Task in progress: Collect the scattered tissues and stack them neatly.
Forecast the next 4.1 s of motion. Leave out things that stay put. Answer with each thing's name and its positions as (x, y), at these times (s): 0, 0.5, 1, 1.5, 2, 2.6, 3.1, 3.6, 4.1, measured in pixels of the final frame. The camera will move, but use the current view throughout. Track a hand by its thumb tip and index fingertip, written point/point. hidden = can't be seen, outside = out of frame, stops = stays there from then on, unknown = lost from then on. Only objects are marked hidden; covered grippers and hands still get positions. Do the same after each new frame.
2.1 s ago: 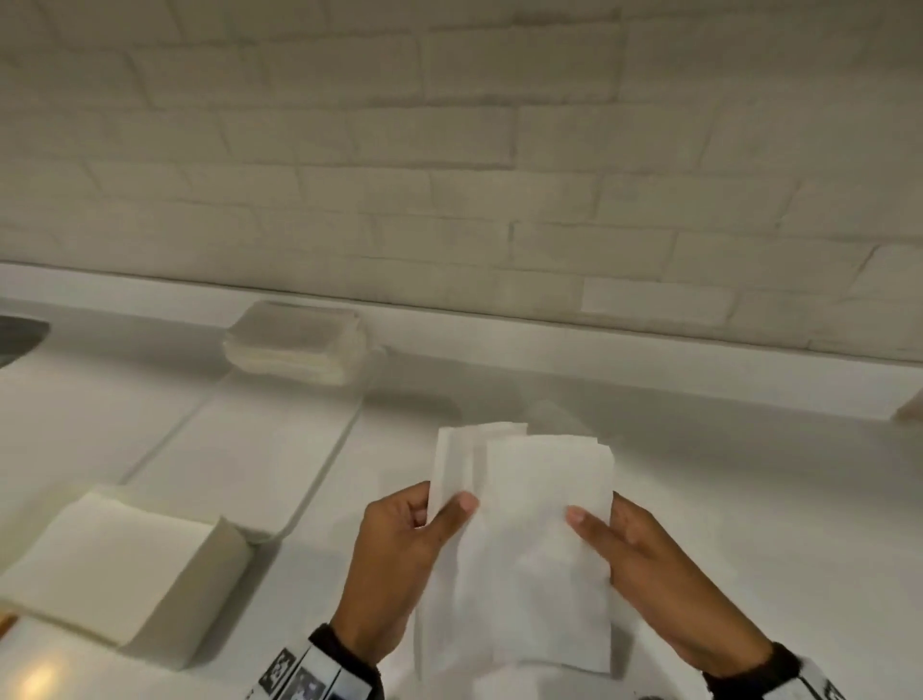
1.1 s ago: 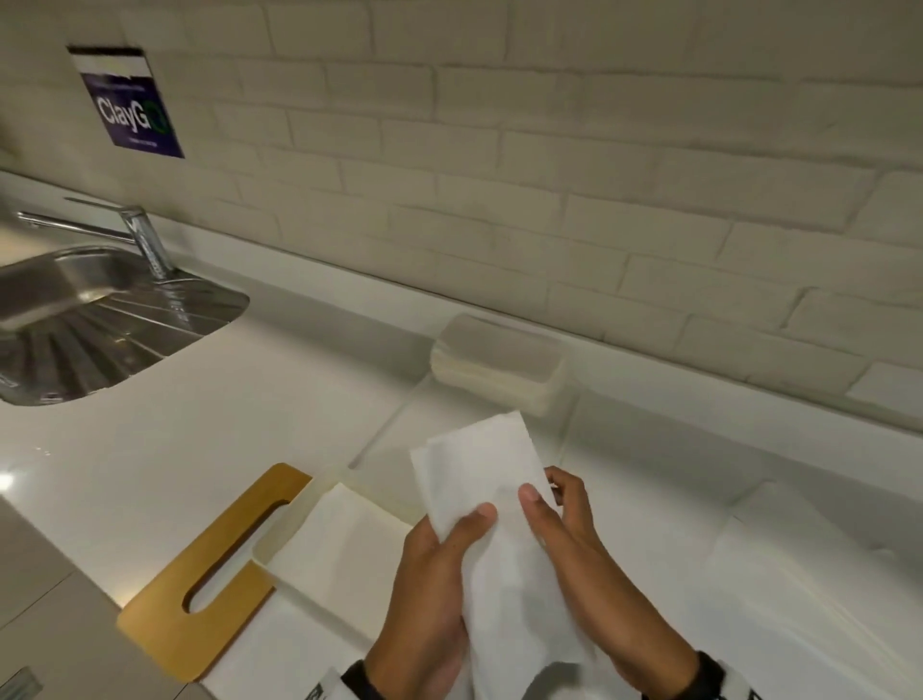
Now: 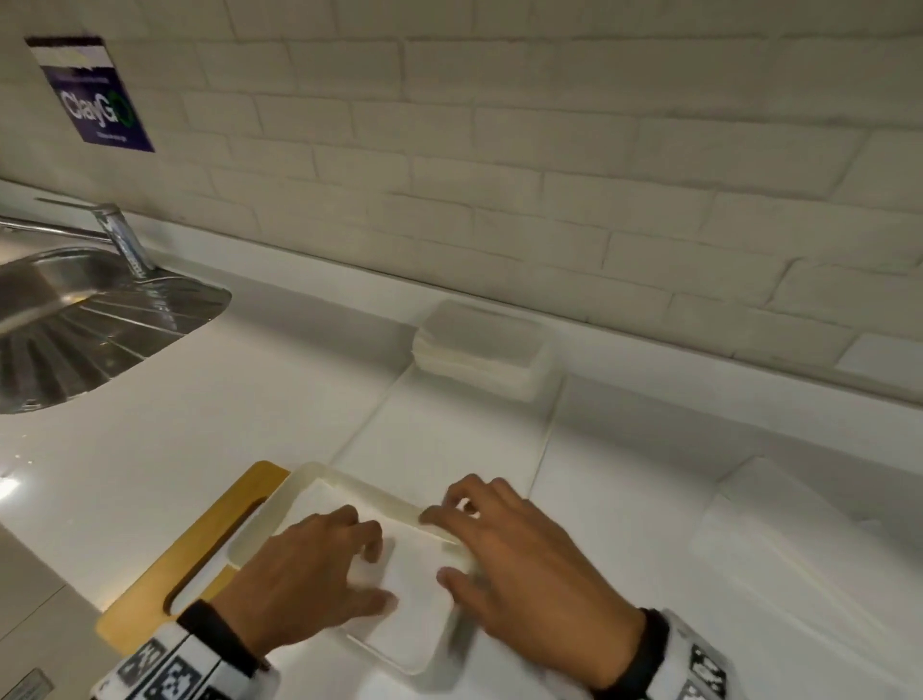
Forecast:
small bunch of white tissues: (387, 577) (480, 604) hidden hidden hidden hidden hidden hidden hidden
white folded tissue: hidden hidden outside outside (533, 606) (381, 577) (347, 562) (347, 562) hidden
white folded tissue: hidden hidden hidden hidden hidden hidden (806, 566) (912, 579) outside
left hand: (406, 600)/(384, 557) (551, 513)/(540, 482) outside outside (485, 519)/(488, 535) (367, 564)/(363, 526) (384, 538)/(386, 501) outside outside
right hand: (435, 568)/(413, 516) outside outside outside (621, 650)/(606, 564) (410, 604)/(411, 561) (819, 577)/(831, 549) outside/(909, 568) outside

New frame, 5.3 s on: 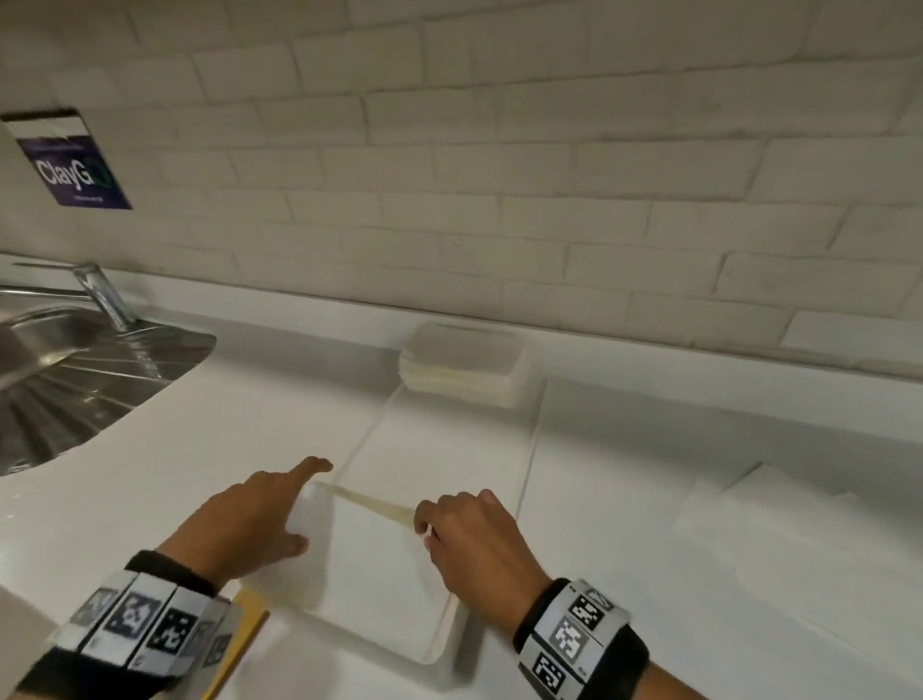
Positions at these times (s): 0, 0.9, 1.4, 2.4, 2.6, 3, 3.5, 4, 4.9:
white folded tissue: (368, 570) (577, 588) (577, 588) hidden hidden hidden hidden hidden hidden
white folded tissue: hidden (782, 568) (803, 561) (362, 576) (353, 573) (379, 577) hidden hidden hidden
small bunch of white tissues: hidden hidden hidden hidden hidden (812, 552) (812, 552) outside (755, 556)
left hand: (312, 539)/(334, 465) (505, 512)/(559, 485) (804, 653)/(791, 516) (309, 534)/(302, 521) (288, 530)/(288, 504) (372, 563)/(353, 566) (855, 561)/(860, 534) outside (806, 580)/(815, 571)
right hand: (429, 540)/(418, 537) (847, 654)/(810, 596) (825, 587)/(783, 581) (408, 560)/(377, 529) (389, 564)/(376, 533) (645, 539)/(629, 514) outside/(914, 553) outside (830, 597)/(806, 545)

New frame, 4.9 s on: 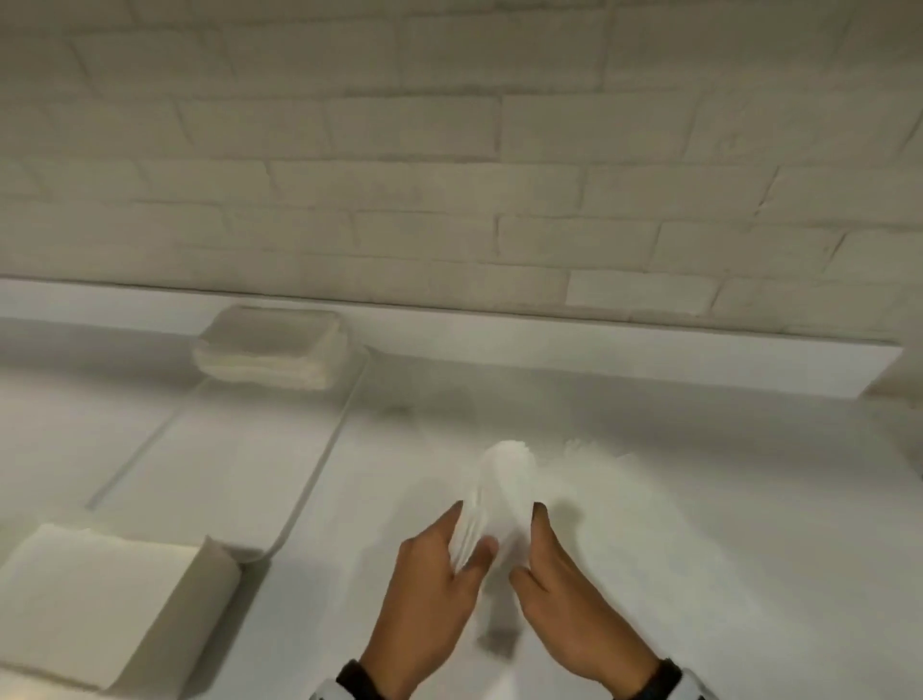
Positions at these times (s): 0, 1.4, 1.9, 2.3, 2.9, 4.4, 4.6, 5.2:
small bunch of white tissues: (495, 512) hidden hidden (101, 579) stops
bunch of loose white tissues: (642, 541) (642, 541) (699, 464) (758, 510) (570, 518) (600, 440) (604, 450) (601, 476)
left hand: (498, 534)/(503, 525) (514, 479)/(472, 466) (548, 485)/(522, 462) (531, 510)/(510, 463) (527, 518)/(505, 427) (555, 482)/(557, 449) (582, 495)/(563, 451) (581, 509)/(586, 474)
right hand: (514, 546)/(503, 500) (631, 503)/(665, 478) (662, 496)/(652, 475) (680, 478)/(659, 422) (544, 519)/(548, 479) (587, 491)/(590, 456) (592, 490)/(612, 445) (604, 506)/(597, 475)

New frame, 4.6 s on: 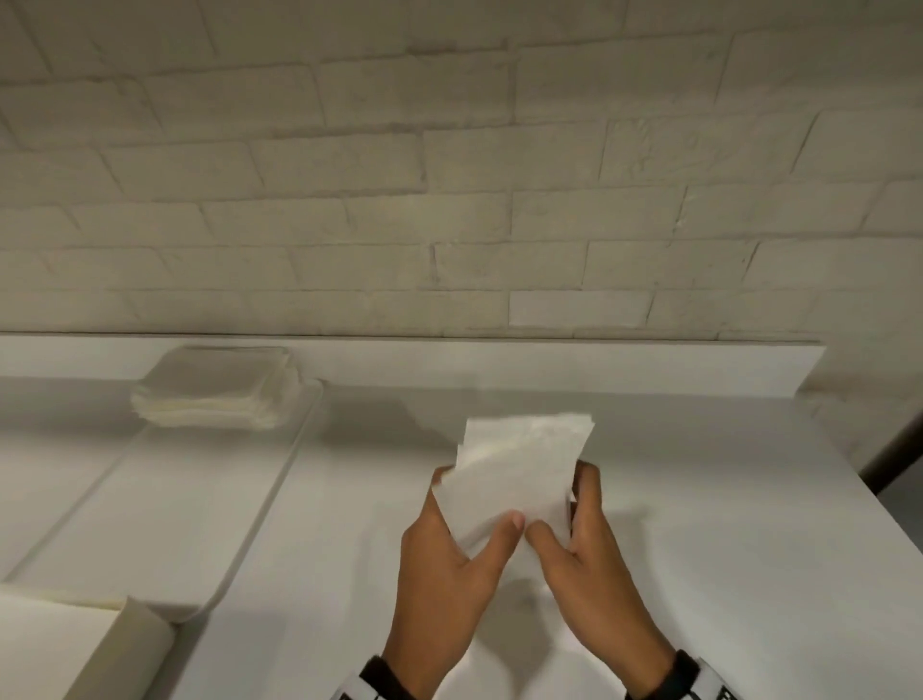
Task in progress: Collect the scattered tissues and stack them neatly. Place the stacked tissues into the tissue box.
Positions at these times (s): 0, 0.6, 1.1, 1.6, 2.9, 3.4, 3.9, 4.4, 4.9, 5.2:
bunch of loose white tissues: (512, 479) (521, 503) (506, 507) (241, 478) hidden (103, 613) (103, 613) (103, 613) hidden hidden
stack of white tissues: hidden hidden hidden hidden (210, 370) (210, 370) (196, 425) (179, 486) (125, 629) (118, 652)
left hand: (515, 521)/(494, 477) (517, 535)/(519, 499) (506, 567)/(520, 535) (170, 452)/(184, 417) unknown
right hand: (526, 514)/(539, 469) (540, 530)/(529, 499) (534, 570)/(518, 538) (319, 559)/(290, 532) unknown

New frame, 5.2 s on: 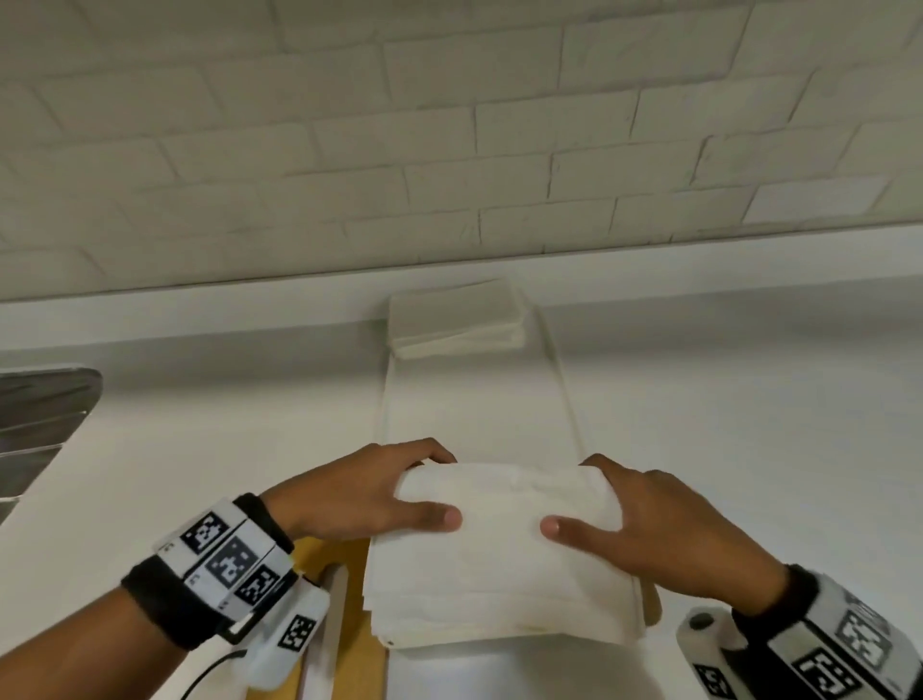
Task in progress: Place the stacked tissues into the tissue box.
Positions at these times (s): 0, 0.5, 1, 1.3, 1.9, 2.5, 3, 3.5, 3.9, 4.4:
stack of white tissues: (498, 548) (499, 574) (492, 567) (501, 566) (501, 566) (501, 566) (501, 566) (501, 566) hidden hidden
thin stack of white tissues: hidden hidden hidden hidden (475, 301) (476, 297) (485, 341) (529, 345) (510, 503) (501, 565)
left hand: (465, 512)/(467, 476) (463, 518)/(486, 489) (429, 618)/(443, 543) (421, 638)/(426, 590) (444, 335)/(446, 311) (437, 313)/(443, 315) (472, 277)/(472, 279) (463, 280)/(460, 268) (464, 431)/(465, 419) (432, 559)/(452, 524)
right hand: (545, 517)/(567, 488) (545, 576)/(519, 482) (549, 609)/(545, 540) (571, 627)/(545, 561) (572, 547)/(558, 521) (531, 347)/(523, 328) (520, 302)/(521, 291) (594, 276)/(581, 266) (551, 442)/(542, 428) (594, 577)/(565, 536)

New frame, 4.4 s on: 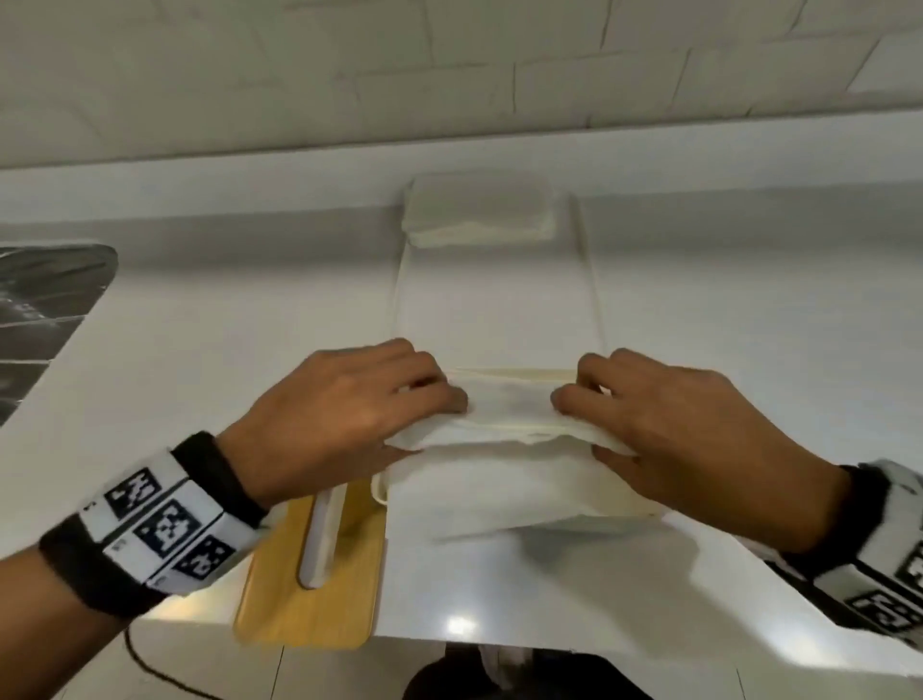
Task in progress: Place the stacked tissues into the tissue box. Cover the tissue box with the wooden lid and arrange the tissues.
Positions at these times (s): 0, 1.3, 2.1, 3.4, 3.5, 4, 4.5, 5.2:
wooden lid with slot: (317, 556) (317, 556) (320, 383) (502, 404) (497, 404) (531, 444) (519, 437) (514, 452)
left hand: (431, 433)/(454, 401) (372, 418)/(373, 381) (266, 550)/(316, 349) (411, 513)/(522, 367) (406, 514)/(514, 369) (460, 536)/(569, 416) (453, 516)/(462, 360) (482, 445)/(477, 441)
right hand: (602, 464)/(576, 423) (605, 457)/(586, 444) (712, 369)/(683, 329) (657, 490)/(644, 371) (659, 472)/(625, 396) (624, 554)/(594, 355) (623, 550)/(571, 373) (548, 430)/(532, 449)

